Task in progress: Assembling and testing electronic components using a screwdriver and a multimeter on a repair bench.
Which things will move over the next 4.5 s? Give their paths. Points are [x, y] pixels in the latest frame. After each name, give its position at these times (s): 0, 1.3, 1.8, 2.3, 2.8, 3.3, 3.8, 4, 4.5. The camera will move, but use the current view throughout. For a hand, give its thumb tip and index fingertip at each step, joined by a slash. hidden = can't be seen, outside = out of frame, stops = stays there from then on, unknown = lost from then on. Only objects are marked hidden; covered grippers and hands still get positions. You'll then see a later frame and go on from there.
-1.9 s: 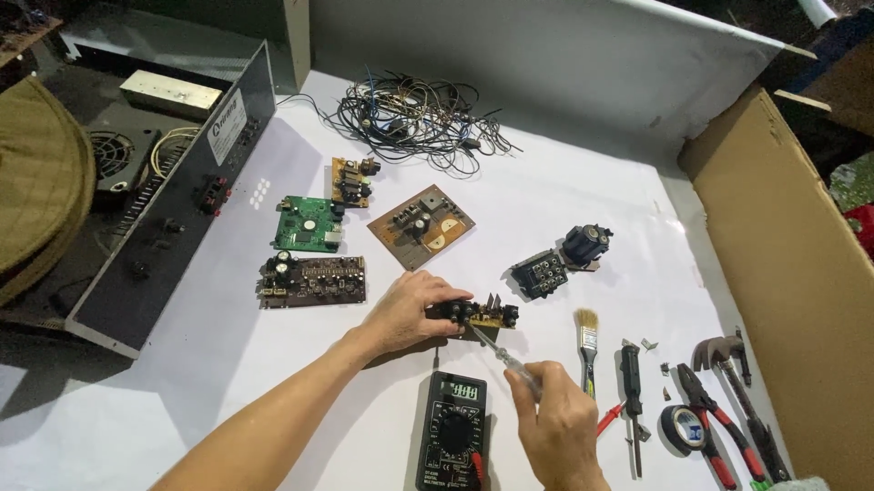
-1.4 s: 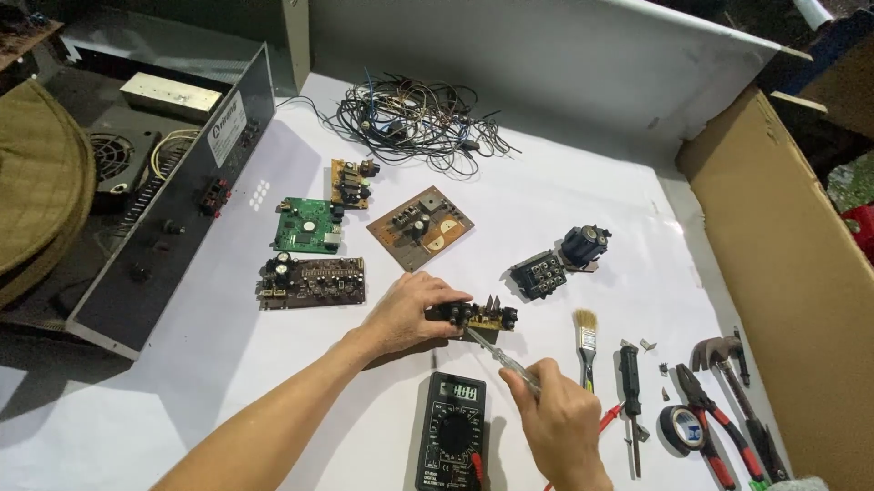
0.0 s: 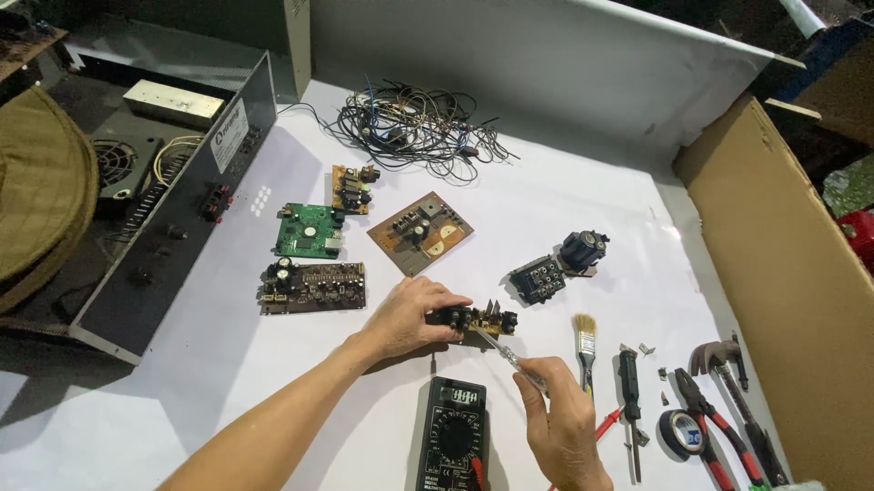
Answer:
clear-handled tester screwdriver: [509, 356] [488, 341] [486, 347] [522, 342] [525, 350] stops
right hand: [521, 379]/[522, 366] [505, 376]/[509, 358] [503, 351]/[511, 332] [545, 356]/[543, 337] [554, 370]/[552, 351] [549, 367]/[548, 349] [547, 365]/[547, 347] [547, 366]/[545, 349] [545, 369]/[540, 351]

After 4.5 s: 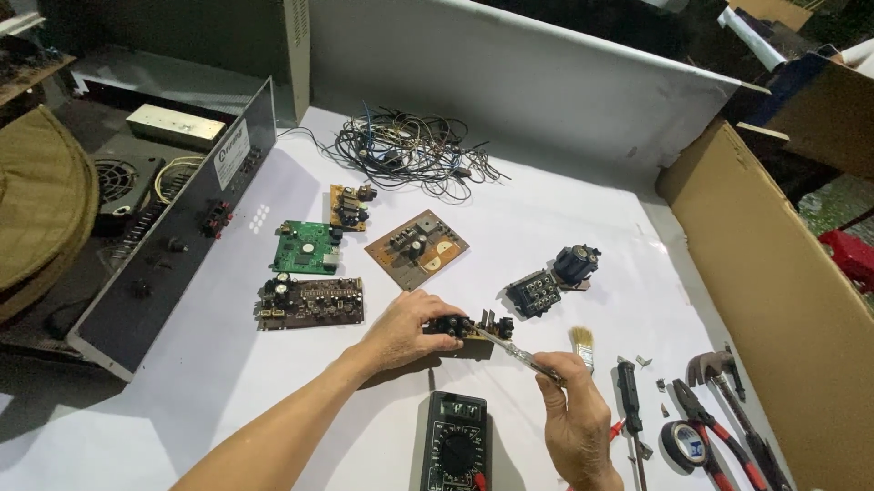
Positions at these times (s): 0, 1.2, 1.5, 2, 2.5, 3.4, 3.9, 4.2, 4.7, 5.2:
clear-handled tester screwdriver: [522, 356] [511, 364] [514, 366] [519, 361] [518, 362] [506, 359] [505, 360] [506, 361] [496, 366] [496, 367]
right hand: [545, 377]/[540, 359] [522, 372]/[530, 383] [519, 387]/[535, 360] [525, 383]/[546, 357] [530, 383]/[545, 357] [525, 383]/[526, 366] [521, 381]/[521, 366] [521, 383]/[522, 366] [503, 386]/[516, 374] [502, 385]/[531, 399]

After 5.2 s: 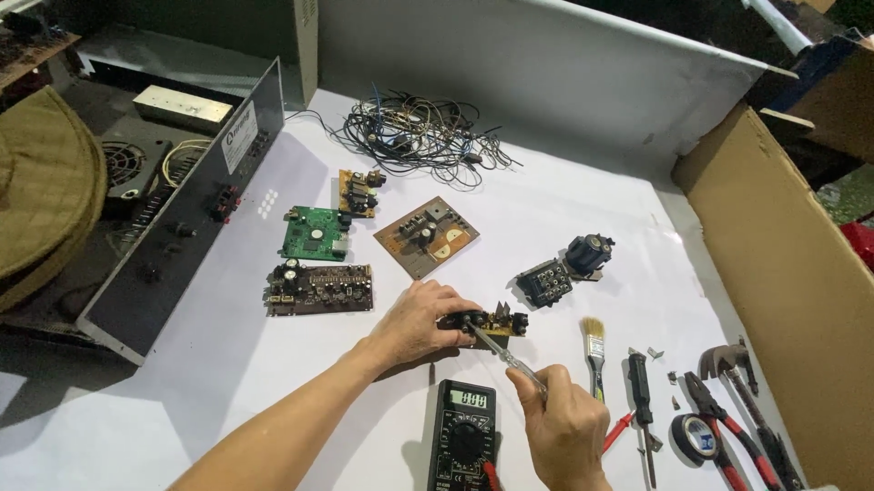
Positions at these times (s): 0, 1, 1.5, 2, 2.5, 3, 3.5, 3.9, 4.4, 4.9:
clear-handled tester screwdriver: [508, 359] [501, 360] [500, 361] [503, 360] [505, 364] [512, 360] [516, 361] [503, 354] [566, 333] [544, 351]
right hand: [513, 377]/[542, 391] [502, 383]/[521, 378] [499, 383]/[516, 377] [508, 381]/[520, 371] [502, 383]/[529, 356] [510, 382]/[542, 365] [514, 384]/[542, 369] [503, 379]/[531, 393] [578, 347]/[584, 363] [609, 366]/[607, 364]

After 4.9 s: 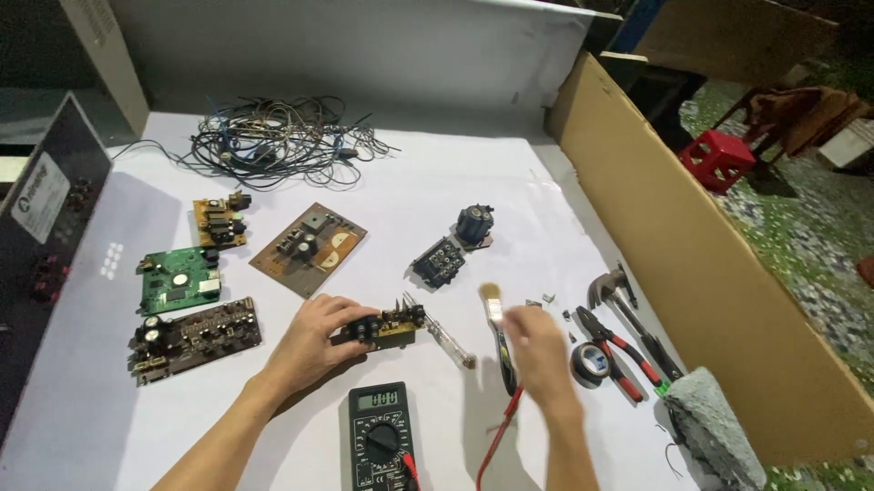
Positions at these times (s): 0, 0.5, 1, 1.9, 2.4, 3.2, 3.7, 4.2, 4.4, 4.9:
red multimeter probe: [515, 402] [510, 397] [446, 329] [412, 325] [408, 325] [397, 328] [394, 328] [384, 329] stops
right hand: [503, 322]/[503, 321] [540, 394]/[525, 380] [475, 324]/[472, 320] [440, 338]/[435, 330] [439, 337]/[433, 333] [428, 342]/[421, 336] [425, 341]/[418, 336] [417, 345]/[409, 337] stops

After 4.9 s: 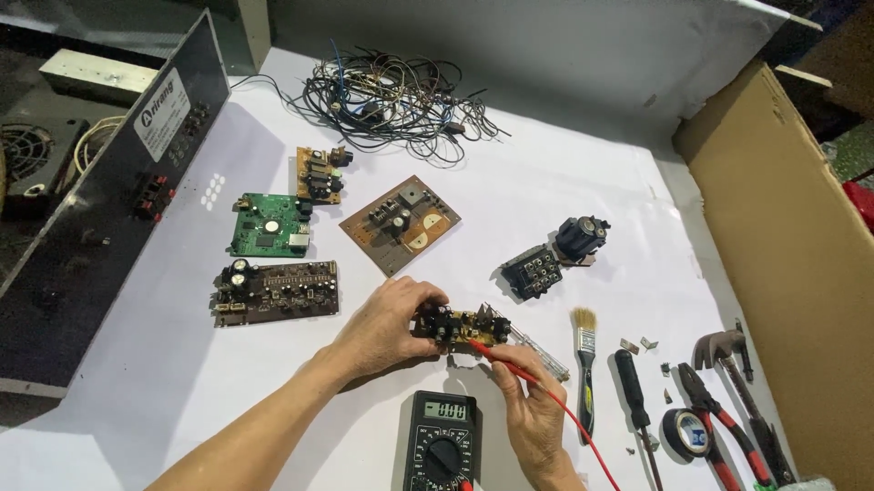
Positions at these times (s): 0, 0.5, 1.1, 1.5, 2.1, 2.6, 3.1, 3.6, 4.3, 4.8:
narrow yellow circuit board with black jacks: [462, 326] [460, 329] [471, 334] [473, 335] [472, 340] stops
red multimeter probe: [500, 360] [513, 361] [553, 344] [543, 348] [564, 350] [554, 350] [547, 360] [550, 345] [551, 348] [545, 351]
left hand: [443, 351]/[444, 306] [442, 354]/[442, 312] [440, 342]/[443, 308] [439, 343]/[442, 321] [423, 341]/[440, 326] [427, 346]/[451, 317] stops
right hand: [497, 364]/[489, 353] [508, 367]/[502, 352] [558, 345]/[548, 337] [548, 345]/[534, 344] [576, 346]/[561, 345] [561, 347]/[547, 344] [555, 352]/[538, 353] [552, 342]/[542, 341] [554, 345]/[544, 342] [548, 349]/[539, 344]

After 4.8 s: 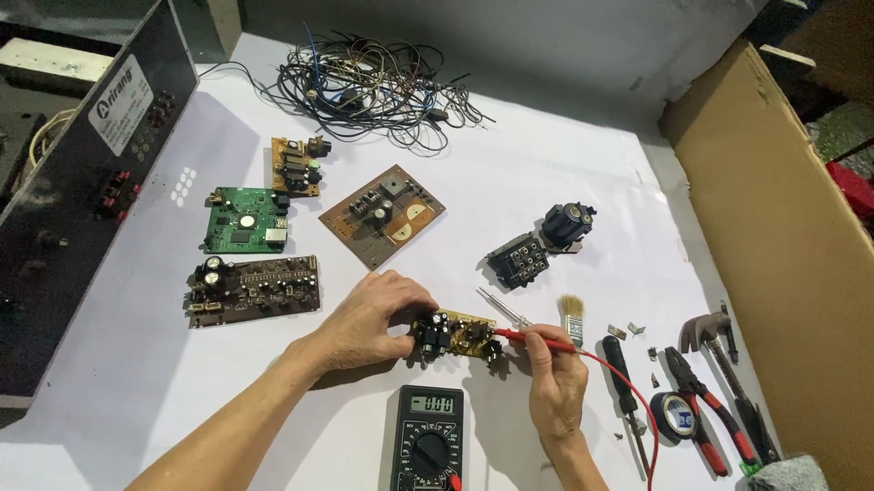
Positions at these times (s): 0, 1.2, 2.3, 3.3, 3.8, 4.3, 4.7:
red multimeter probe: [531, 340] [526, 339] [533, 352] [499, 354] [495, 356] [499, 352] [500, 351]
right hand: [534, 338]/[525, 333] [521, 336]/[510, 334] [533, 353]/[526, 347] [488, 350]/[490, 346] [485, 355]/[486, 348] [489, 349]/[488, 347] [491, 349]/[490, 343]

